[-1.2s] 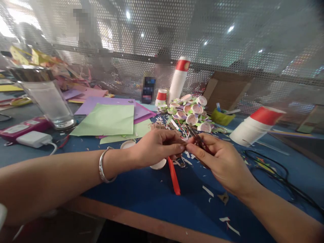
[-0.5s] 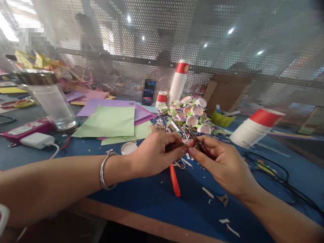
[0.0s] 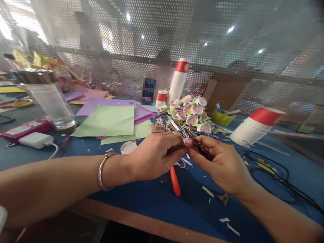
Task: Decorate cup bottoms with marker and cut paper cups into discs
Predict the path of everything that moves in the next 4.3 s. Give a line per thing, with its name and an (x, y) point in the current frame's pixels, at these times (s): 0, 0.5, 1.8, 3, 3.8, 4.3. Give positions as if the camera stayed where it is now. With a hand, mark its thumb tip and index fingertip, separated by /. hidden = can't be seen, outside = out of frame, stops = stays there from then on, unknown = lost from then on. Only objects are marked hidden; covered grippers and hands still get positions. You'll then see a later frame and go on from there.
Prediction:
small dark scissors: (198, 144) (195, 146) (196, 153) (198, 146) (199, 144) (198, 140)
left hand: (185, 150)/(180, 156) (187, 149)/(180, 157) (199, 157)/(182, 160) (191, 160)/(180, 162) (189, 153)/(180, 153) (191, 146)/(184, 148)
right hand: (186, 150)/(185, 151) (184, 152)/(185, 153) (185, 157)/(188, 162) (191, 151)/(192, 156) (187, 150)/(188, 153) (188, 146)/(188, 153)

